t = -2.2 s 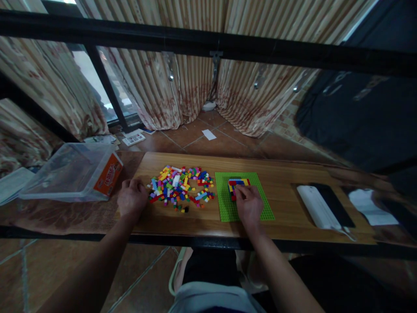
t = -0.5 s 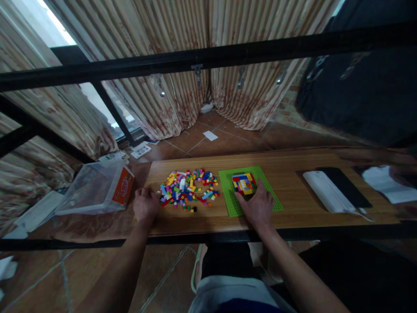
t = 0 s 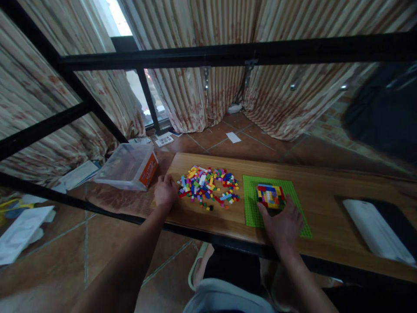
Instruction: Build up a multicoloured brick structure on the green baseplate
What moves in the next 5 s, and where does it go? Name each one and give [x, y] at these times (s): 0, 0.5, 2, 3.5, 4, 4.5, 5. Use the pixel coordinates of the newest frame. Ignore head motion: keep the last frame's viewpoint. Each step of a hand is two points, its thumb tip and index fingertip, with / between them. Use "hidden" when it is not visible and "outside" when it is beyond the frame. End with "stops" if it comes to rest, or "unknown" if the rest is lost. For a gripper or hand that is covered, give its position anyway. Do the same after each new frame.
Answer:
right hand: [260, 203]/[290, 197] [228, 179]/[226, 168] [210, 179]/[206, 178] [281, 199]/[282, 201] [281, 200]/[281, 202] [283, 199]/[281, 200] [280, 199]/[279, 195]

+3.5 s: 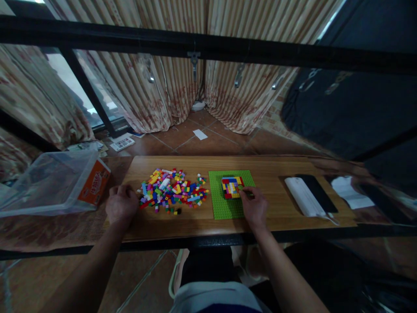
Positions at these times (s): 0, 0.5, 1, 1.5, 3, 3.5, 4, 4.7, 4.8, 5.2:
left hand: [131, 191]/[131, 188] [132, 191]/[130, 188] [132, 190]/[130, 187] [132, 190]/[130, 187] [132, 191]/[131, 188] [143, 180]/[141, 173] [239, 177]/[246, 178] [235, 180]/[243, 184] stops
right hand: [242, 190]/[243, 191] [242, 190]/[242, 192] [243, 189]/[242, 190] [241, 189]/[240, 186] [242, 190]/[242, 188] [242, 188]/[243, 185] [243, 188]/[244, 184] [242, 186]/[241, 181] stops

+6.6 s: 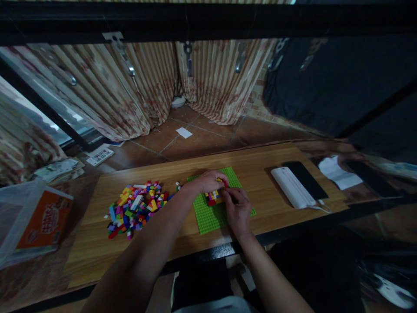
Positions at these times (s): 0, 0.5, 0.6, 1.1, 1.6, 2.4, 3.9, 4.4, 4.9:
small yellow brick: hidden hidden hidden hidden hidden hidden hidden [192, 211] [228, 195]
left hand: [222, 185]/[227, 187] [223, 185]/[228, 187] [223, 185]/[228, 186] [222, 183]/[228, 169] [139, 242]/[142, 227] [80, 244]/[84, 230] [95, 236]/[99, 228] stops
right hand: [227, 192]/[224, 190] [226, 188]/[226, 187] [225, 188]/[226, 187] [232, 185]/[229, 188] [237, 187]/[234, 187] [201, 235]/[198, 232] [153, 210]/[153, 207] [197, 214]/[194, 206] [231, 195]/[229, 193]

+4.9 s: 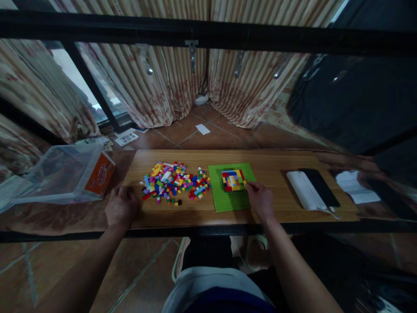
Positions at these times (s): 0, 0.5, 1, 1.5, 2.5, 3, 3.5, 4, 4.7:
right hand: [247, 183]/[244, 183] [246, 183]/[245, 184] [255, 183]/[250, 186] [226, 202]/[222, 201] [200, 189]/[197, 189] [193, 193]/[191, 194] [178, 196]/[175, 196] [143, 197]/[142, 195] [153, 197]/[144, 199]

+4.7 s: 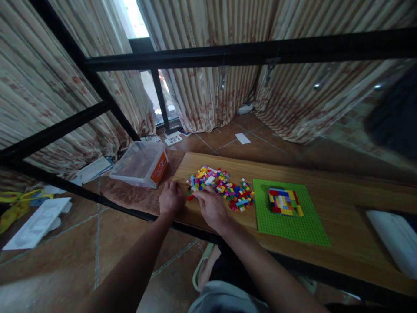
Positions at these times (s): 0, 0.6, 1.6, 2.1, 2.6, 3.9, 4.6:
small purple brick: [195, 193] [278, 216] [298, 208] [297, 206] [294, 205] hidden [296, 209]
right hand: [200, 196]/[192, 195] [279, 219]/[274, 213] [300, 210]/[297, 207] [299, 207]/[299, 204] [297, 202]/[300, 198] [267, 198]/[263, 193] [204, 187]/[204, 188]

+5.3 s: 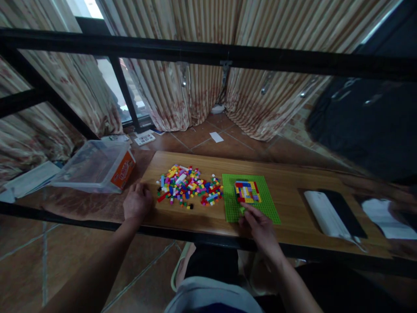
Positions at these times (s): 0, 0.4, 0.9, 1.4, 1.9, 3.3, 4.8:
small lime green brick: [242, 210] [243, 211] [244, 191] [242, 190] stops
right hand: [245, 210]/[240, 204] [245, 212]/[243, 207] [242, 196]/[243, 189] [242, 193]/[244, 185] [242, 191]/[239, 186] [242, 186]/[251, 180] [228, 205]/[222, 202]

